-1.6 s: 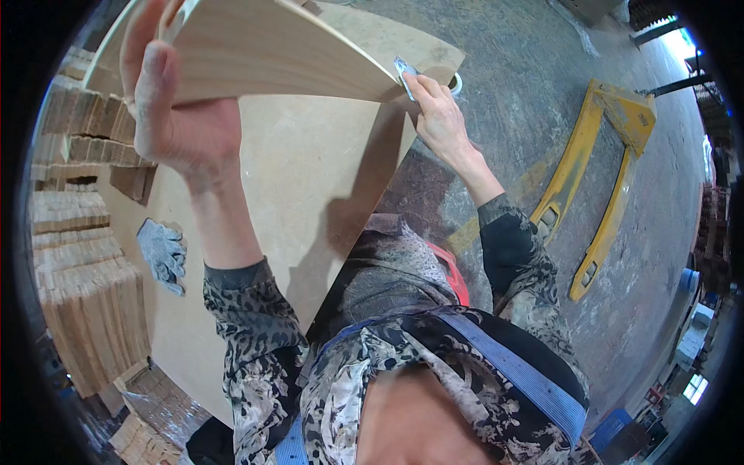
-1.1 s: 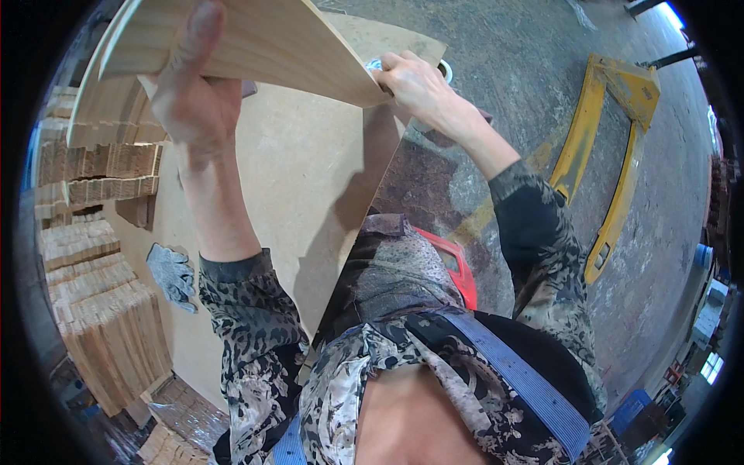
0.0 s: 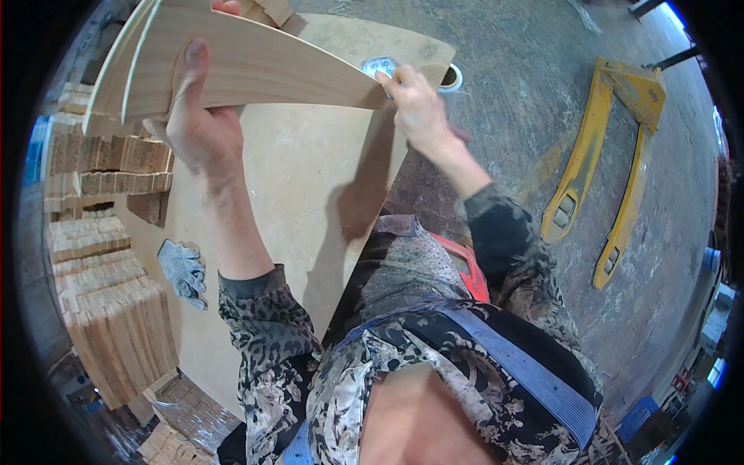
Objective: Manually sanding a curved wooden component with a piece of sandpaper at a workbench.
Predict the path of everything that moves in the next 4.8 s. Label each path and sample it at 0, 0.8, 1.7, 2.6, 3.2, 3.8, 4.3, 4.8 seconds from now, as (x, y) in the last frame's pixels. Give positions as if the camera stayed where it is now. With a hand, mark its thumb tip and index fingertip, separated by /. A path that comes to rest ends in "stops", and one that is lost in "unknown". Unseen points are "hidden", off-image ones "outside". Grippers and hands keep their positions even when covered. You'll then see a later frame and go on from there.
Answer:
curved wooden slat: (267, 67) (255, 96) (286, 173) (294, 168) (307, 170) (327, 192) (319, 189) (301, 168)
folded maroon sandpaper with blue backing: (384, 70) (387, 73) (351, 123) (367, 86) (387, 90) (388, 88) (392, 104) (386, 102)
left hand: (186, 51)/(192, 20) (166, 98)/(159, 82) (223, 234)/(214, 220) (229, 237)/(219, 224) (267, 258)/(237, 229) (304, 275)/(273, 253) (297, 272)/(264, 246) (237, 239)/(235, 225)
right hand: (405, 97)/(385, 74) (388, 101)/(373, 81) (368, 142)/(343, 121) (390, 101)/(371, 75) (416, 107)/(386, 86) (413, 113)/(377, 88) (408, 132)/(391, 95) (397, 123)/(375, 101)

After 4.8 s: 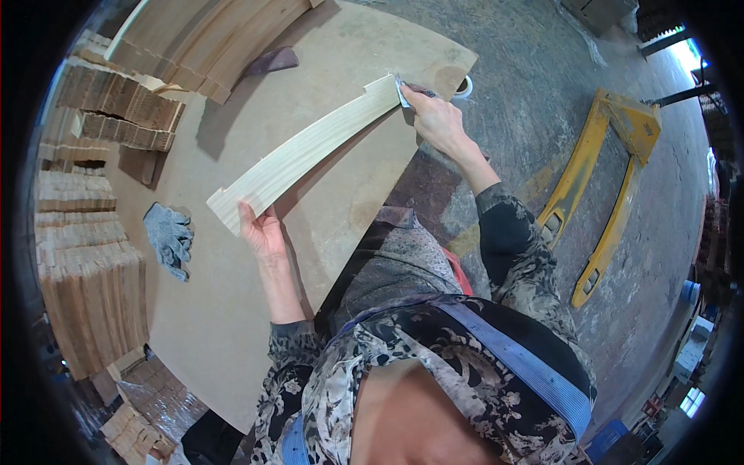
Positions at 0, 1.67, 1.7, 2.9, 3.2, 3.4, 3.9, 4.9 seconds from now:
curved wooden slat: (314, 144) (360, 161) (355, 155) (341, 131) (361, 139) (385, 139) (372, 141) (366, 152)
folded maroon sandpaper with blue backing: (409, 93) (454, 86) (452, 84) (457, 164) (480, 154) (482, 97) (353, 192) (404, 122)
left hand: (238, 206)/(236, 193) (384, 182)/(374, 157) (381, 178)/(370, 154) (395, 127)/(375, 108) (442, 113)/(412, 92) (356, 133)/(348, 116) (312, 197)/(311, 187) (312, 190)/(314, 183)
right hand: (416, 115)/(398, 91) (455, 119)/(428, 98) (464, 111)/(437, 87) (460, 185)/(458, 134) (481, 151)/(484, 114) (478, 119)/(480, 91) (361, 211)/(348, 189) (394, 162)/(373, 146)

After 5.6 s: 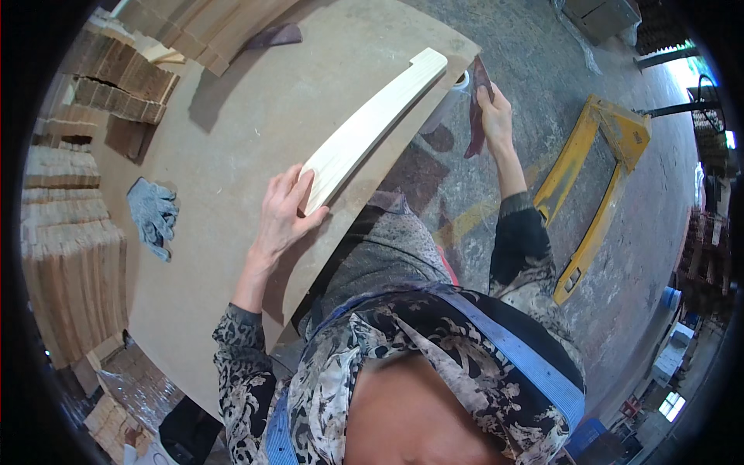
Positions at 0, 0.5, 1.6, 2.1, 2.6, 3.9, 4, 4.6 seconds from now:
curved wooden slat: (366, 123) (361, 115) (368, 120) (347, 131) (333, 123) (356, 150) (356, 151) (362, 112)
folded maroon sandpaper with blue backing: (479, 102) (323, 176) (415, 47) (394, 41) (268, 187) (348, 167) (346, 201) (357, 152)
left hand: (322, 208)/(309, 174) (331, 226)/(323, 208) (322, 224)/(308, 201) (322, 224)/(309, 210) (307, 212)/(298, 195) (306, 225)/(305, 195) (302, 224)/(301, 194) (344, 210)/(334, 198)
right hand: (480, 88)/(477, 79) (340, 189)/(313, 173) (428, 70)/(408, 44) (400, 62)/(383, 42) (308, 189)/(273, 160) (377, 202)/(337, 184) (368, 228)/(327, 215) (375, 170)/(344, 148)

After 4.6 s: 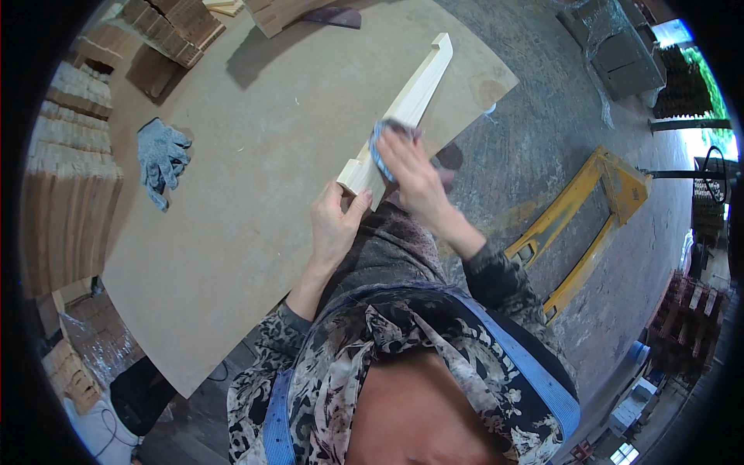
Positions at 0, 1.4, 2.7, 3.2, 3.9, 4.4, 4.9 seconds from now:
curved wooden slat: (407, 107) (415, 111) (414, 122) (435, 127) (431, 136) (425, 139) (437, 141)
folded maroon sandpaper with blue backing: (393, 143) (436, 76) (423, 106) (457, 174) (551, 122) (444, 143) (501, 146)
left hand: (367, 196)/(358, 183) (357, 197)/(354, 177) (374, 203)/(372, 175) (414, 211)/(415, 207) (404, 156)/(429, 126) (407, 157)/(423, 126) (411, 156)/(426, 125)
right hand: (404, 165)/(383, 136) (434, 105)/(425, 77) (441, 135)/(422, 110) (451, 174)/(448, 158) (538, 140)/(543, 122) (449, 153)/(453, 134) (522, 164)/(512, 138)

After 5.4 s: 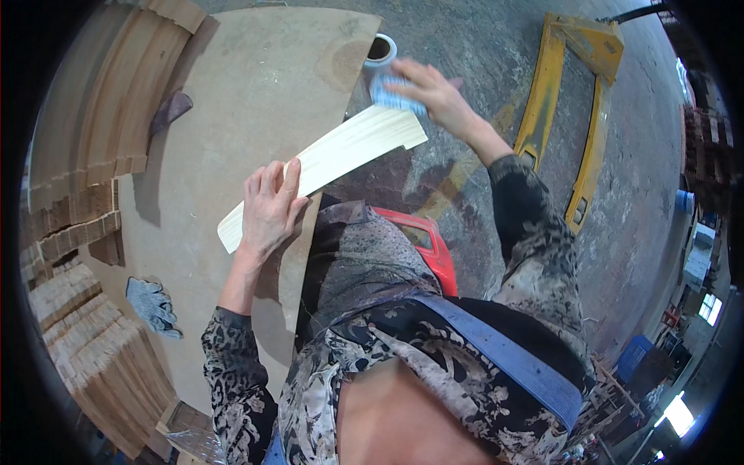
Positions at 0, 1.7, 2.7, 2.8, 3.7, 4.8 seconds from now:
curved wooden slat: (325, 160) (331, 160) (324, 163) (322, 161) (286, 174) (173, 216)
folded maroon sandpaper with blue backing: (401, 93) (404, 184) (402, 122) (420, 153) (427, 111) (272, 131)
left hand: (307, 202)/(297, 162) (303, 202)/(289, 164) (300, 203)/(288, 165) (302, 197)/(289, 159) (276, 179)/(279, 162) (106, 303)/(94, 276)
right hand: (424, 94)/(387, 85) (410, 192)/(392, 175) (411, 143)/(394, 114) (422, 172)/(412, 143) (422, 122)/(426, 97) (307, 158)/(268, 130)

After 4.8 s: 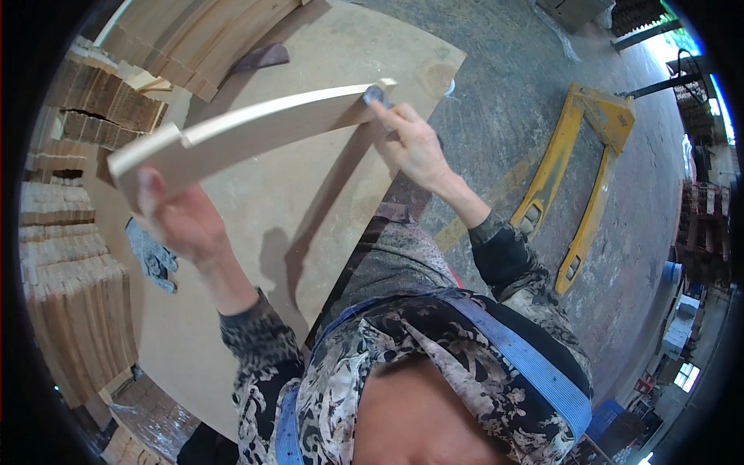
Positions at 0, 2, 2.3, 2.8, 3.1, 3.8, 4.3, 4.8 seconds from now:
curved wooden slat: (279, 122) (251, 113) (248, 117) (240, 150) (295, 139) (360, 120) (359, 118) (372, 130)
folded maroon sandpaper with blue backing: (378, 102) (391, 94) (360, 104) (359, 130) (443, 129) (451, 78) (472, 131) (462, 87)
left hand: (146, 172)/(140, 145) (124, 115)/(123, 105) (125, 131)/(122, 130) (145, 185)/(150, 179) (202, 175)/(209, 164) (350, 138)/(344, 104) (360, 141)/(361, 112) (384, 145)/(381, 117)
right hand: (396, 136)/(377, 99) (394, 110)/(380, 86) (368, 118)/(349, 97) (374, 147)/(349, 133) (442, 142)/(430, 110) (462, 105)/(451, 76) (476, 144)/(462, 114) (456, 118)/(456, 92)

